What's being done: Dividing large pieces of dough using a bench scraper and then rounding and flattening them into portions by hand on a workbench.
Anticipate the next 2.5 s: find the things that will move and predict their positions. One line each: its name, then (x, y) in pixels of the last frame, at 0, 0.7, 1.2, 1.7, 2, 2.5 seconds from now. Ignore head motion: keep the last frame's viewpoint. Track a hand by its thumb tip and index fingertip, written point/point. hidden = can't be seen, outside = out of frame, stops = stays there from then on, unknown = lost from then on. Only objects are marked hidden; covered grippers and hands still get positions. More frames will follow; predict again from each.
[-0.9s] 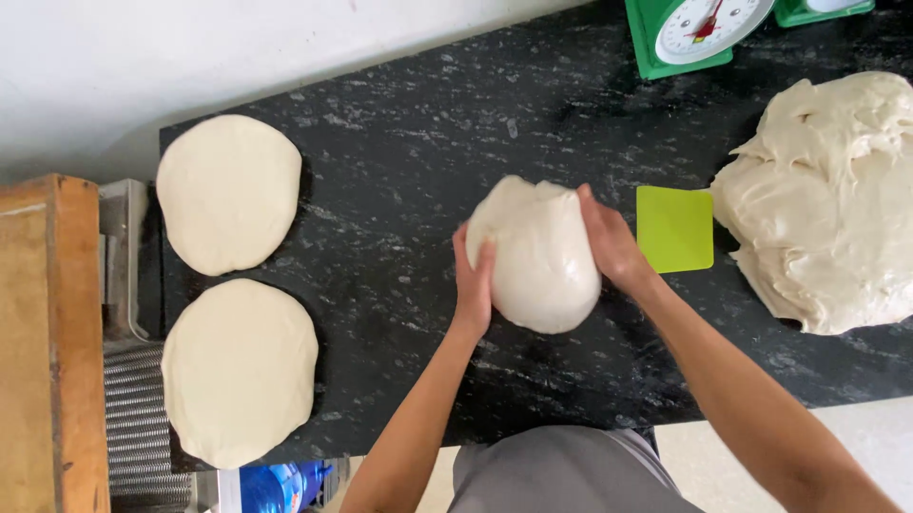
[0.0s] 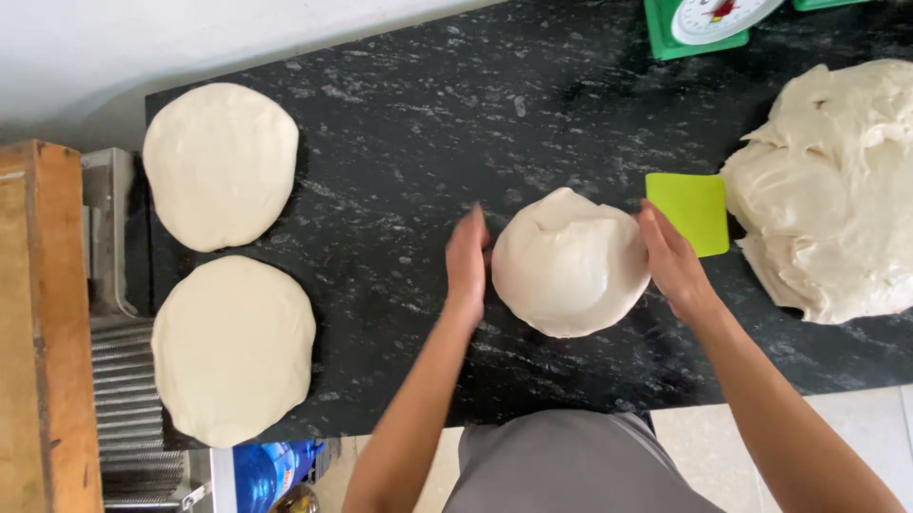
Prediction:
round dough portion: (569, 264) (559, 233) (551, 226) (548, 231) (544, 238) (550, 231)
left hand: (482, 213)/(489, 214) (531, 228)/(497, 209) (585, 202)/(558, 147) (533, 152)/(516, 113) (552, 174)/(530, 185) (493, 215)/(469, 208)
right hand: (646, 215)/(639, 213) (618, 183)/(608, 185) (540, 220)/(547, 151) (567, 160)/(573, 133) (562, 167)/(570, 187) (600, 206)/(620, 176)

